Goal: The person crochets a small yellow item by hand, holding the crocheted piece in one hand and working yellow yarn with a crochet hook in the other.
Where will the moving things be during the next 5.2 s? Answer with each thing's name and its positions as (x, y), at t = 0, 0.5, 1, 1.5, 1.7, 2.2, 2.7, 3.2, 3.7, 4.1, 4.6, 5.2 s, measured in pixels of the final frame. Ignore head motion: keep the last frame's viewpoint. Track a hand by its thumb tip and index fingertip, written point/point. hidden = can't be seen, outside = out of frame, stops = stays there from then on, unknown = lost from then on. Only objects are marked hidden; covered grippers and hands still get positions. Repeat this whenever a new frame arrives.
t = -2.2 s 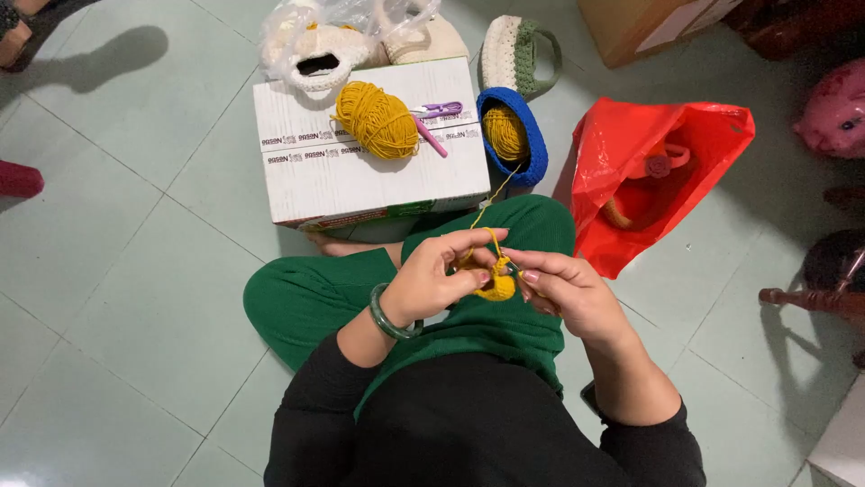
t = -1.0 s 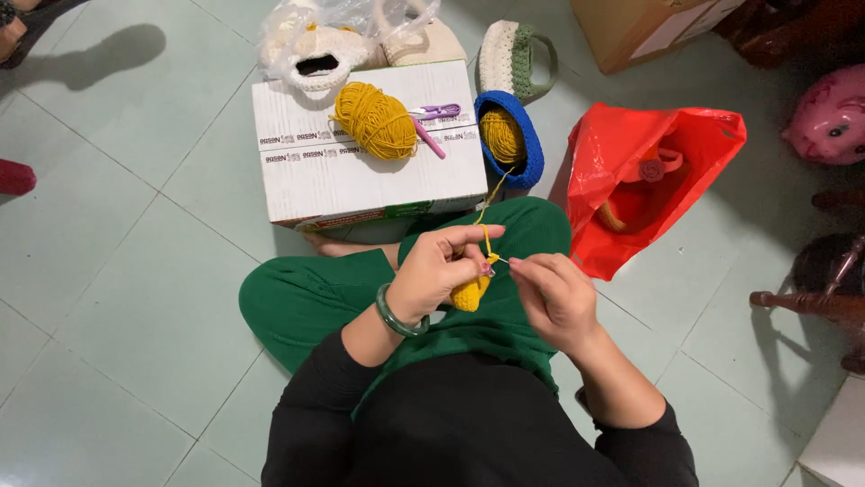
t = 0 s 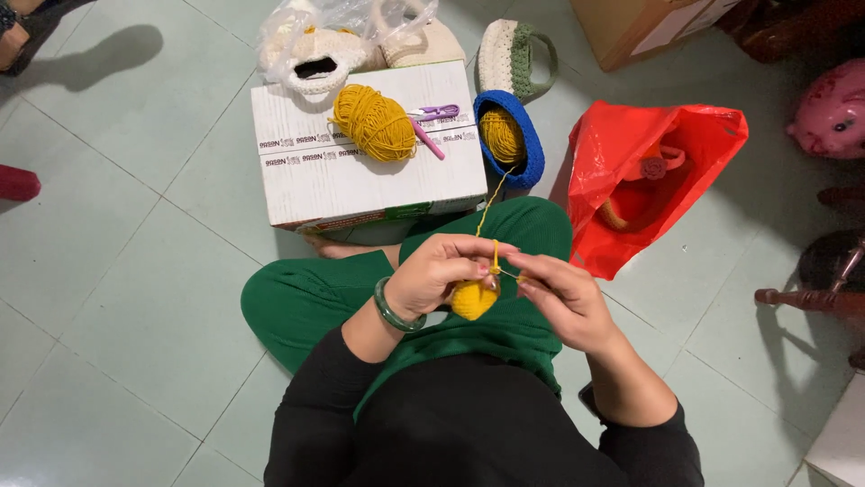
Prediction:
small yellow crocheted piece: (474, 298) (488, 301) (479, 298) (482, 247) (481, 249) (490, 285) (496, 286) (484, 266) (490, 254) (470, 259) (438, 216) (438, 188)
yellow-handled crochet hook: (519, 277) (515, 265) (513, 263) (512, 259) (515, 255) (512, 246) (518, 257) (525, 250) (523, 248) (513, 236) (476, 200) (475, 171)
left hand: (484, 274)/(506, 249) (493, 294)/(508, 243) (484, 283)/(502, 237) (478, 258)/(498, 222) (474, 247)/(493, 219) (484, 270)/(497, 215) (490, 280)/(502, 223) (496, 281)/(501, 231) (483, 275)/(495, 223) (470, 284)/(470, 208) (437, 216)/(416, 154) (430, 189)/(419, 115)
right hand: (525, 285)/(507, 264) (523, 268)/(502, 247) (526, 267)/(504, 246) (523, 266)/(501, 243) (523, 259)/(501, 239) (519, 247)/(498, 222) (495, 268)/(491, 245) (501, 250)/(498, 243) (496, 253)/(493, 213) (495, 236)/(493, 203) (449, 222)/(451, 157) (444, 197)/(444, 142)

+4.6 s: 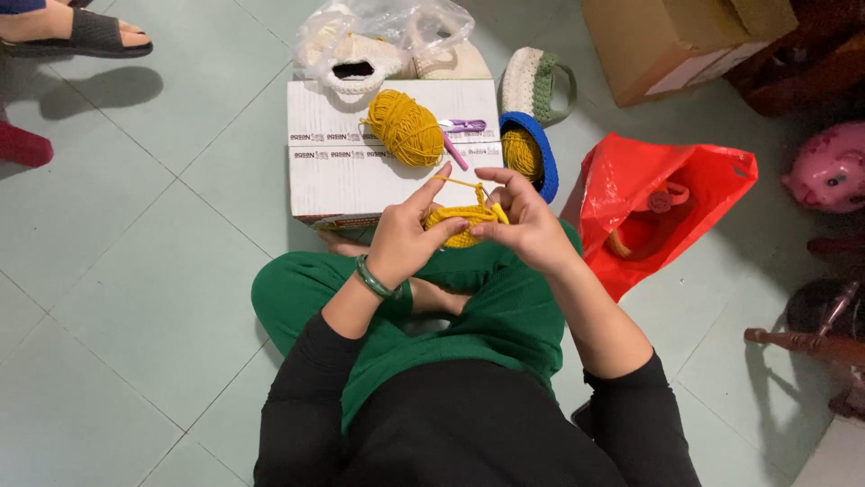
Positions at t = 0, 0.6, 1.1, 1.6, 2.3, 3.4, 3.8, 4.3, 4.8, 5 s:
small yellow crocheted piece: (461, 225) (464, 197) (462, 213) (461, 223) (471, 214) (479, 235) (482, 236) (479, 243) (479, 218) (483, 221)
yellow-handled crochet hook: (499, 212) (501, 184) (495, 195) (495, 208) (513, 202) (510, 231) (512, 231) (509, 238) (518, 241) (519, 242)
left hand: (460, 225)/(446, 163) (456, 198)/(454, 126) (449, 207)/(466, 146) (455, 220)/(473, 169) (458, 218)/(476, 163) (447, 242)/(476, 203) (455, 242)/(479, 191) (481, 232)/(476, 177) (476, 217)/(489, 193) (478, 218)/(490, 188)
right hand: (471, 232)/(478, 169) (469, 206)/(474, 154) (499, 197)/(488, 193) (489, 212)/(477, 206) (489, 226)/(484, 179) (499, 244)/(484, 216) (500, 245)/(489, 216) (491, 253)/(496, 217) (510, 244)/(502, 233) (516, 242)/(508, 231)

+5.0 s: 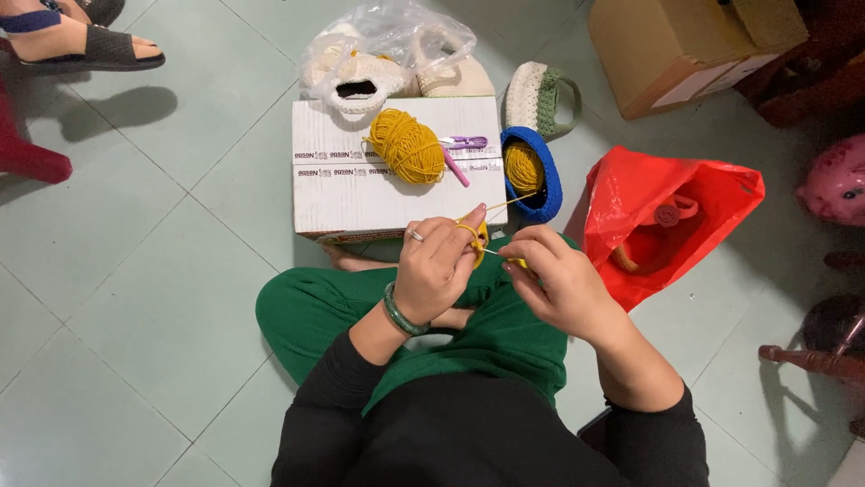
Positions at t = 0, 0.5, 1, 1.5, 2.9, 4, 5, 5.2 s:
small yellow crocheted piece: (478, 241) (482, 238) (488, 268) (496, 266) (531, 233) (470, 254) (479, 296) (467, 281)
yellow-handled crochet hook: (515, 261) (517, 258) (528, 257) (541, 261) (577, 263) (519, 279) (522, 260) (514, 278)
left hand: (474, 237)/(485, 208) (482, 234)/(487, 225) (498, 259)/(482, 191) (395, 186)/(378, 135) (400, 195)/(394, 200) (471, 260)/(469, 239) (485, 293)/(488, 275) (471, 274)/(469, 260)
right hand: (512, 261)/(504, 251) (516, 258)/(509, 245) (493, 271)/(491, 255) (516, 258)/(511, 249) (537, 248)/(555, 238) (480, 270)/(483, 268) (532, 258)/(513, 236) (517, 288)/(509, 271)

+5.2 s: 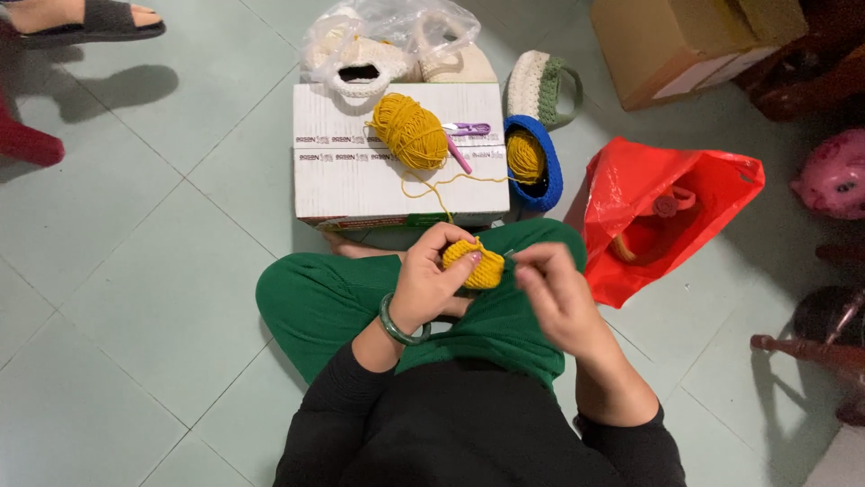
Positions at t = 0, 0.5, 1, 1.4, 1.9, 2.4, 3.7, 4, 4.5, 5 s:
small yellow crocheted piece: (473, 265) (471, 275) (472, 283) (470, 285) (471, 286) (473, 288) (473, 286) (475, 286) (487, 263) (481, 266)
yellow-handled crochet hook: (520, 262) (504, 274) (505, 275) (503, 275) (504, 276) (504, 276) (505, 276) (505, 276) (519, 271) (516, 270)
left hand: (477, 258)/(476, 244) (480, 266)/(482, 255) (480, 269)/(484, 263) (477, 269)/(484, 267) (479, 271)/(484, 269) (483, 274)/(486, 271) (482, 272)/(487, 269) (483, 274)/(486, 269) (482, 264)/(491, 245) (486, 275)/(475, 258)
right hand: (524, 272)/(516, 256) (511, 274)/(487, 250) (516, 275)/(487, 250) (519, 276)/(488, 255) (513, 280)/(489, 257) (514, 279)/(490, 258) (513, 281)/(490, 256) (516, 278)/(492, 257) (497, 280)/(513, 247) (495, 279)/(498, 271)

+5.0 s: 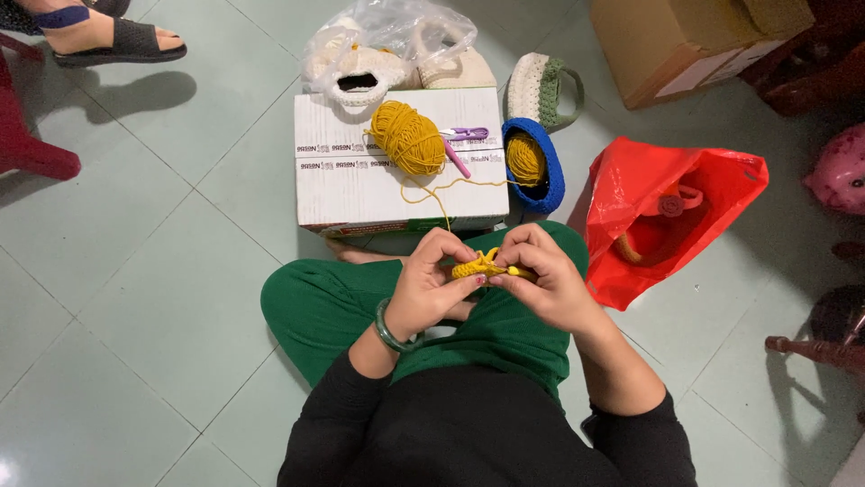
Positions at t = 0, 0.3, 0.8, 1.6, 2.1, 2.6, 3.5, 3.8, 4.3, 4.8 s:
small yellow crocheted piece: (478, 268) (477, 266) (487, 289) (482, 277) (477, 278) (474, 292) (474, 237) (472, 233) (468, 253) (478, 270)
left hand: (484, 276)/(472, 260) (481, 288)/(474, 247) (460, 253)/(477, 245) (485, 275)/(492, 226) (483, 279)/(491, 230) (478, 291)/(497, 249) (491, 244)/(497, 236) (487, 241)/(494, 227) (482, 260)/(482, 211) (494, 266)/(501, 230)
right hand: (493, 280)/(495, 272) (500, 276)/(496, 272) (509, 298)/(507, 300) (503, 272)/(497, 250) (504, 271)/(493, 262) (517, 286)/(500, 283) (514, 258)/(494, 241) (503, 250)/(492, 242) (516, 259)/(495, 244) (515, 272)/(502, 255)

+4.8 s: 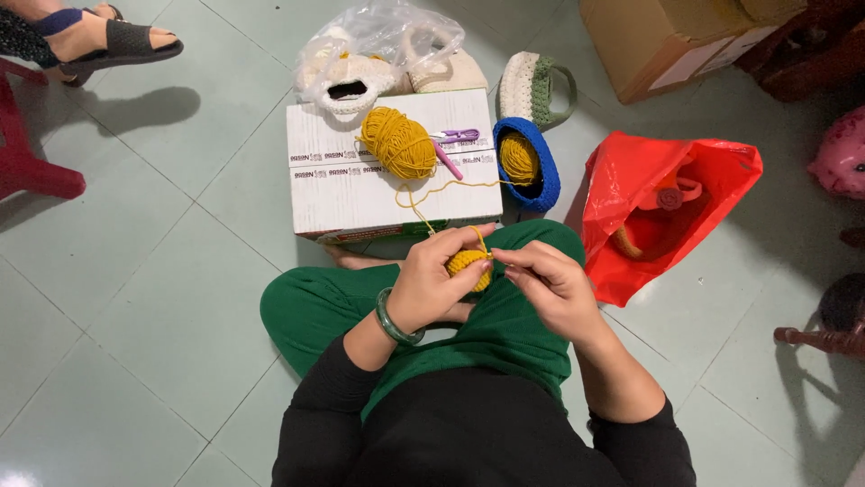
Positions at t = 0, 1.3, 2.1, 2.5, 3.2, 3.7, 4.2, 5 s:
small yellow crocheted piece: (470, 269) (467, 278) (464, 282) (469, 278) (470, 274) (471, 241) (482, 267) (478, 241)
left hand: (486, 265)/(491, 228) (482, 272)/(489, 230) (477, 277)/(492, 239) (483, 277)/(494, 237) (489, 278)/(500, 240) (494, 261)/(504, 257) (495, 266)/(492, 220) (504, 262)/(511, 252)
right hand: (509, 270)/(494, 253) (509, 268)/(504, 262) (507, 276)/(507, 271) (505, 277)/(504, 270) (508, 285)/(498, 271) (515, 280)/(503, 261) (517, 272)/(506, 249) (524, 272)/(510, 249)

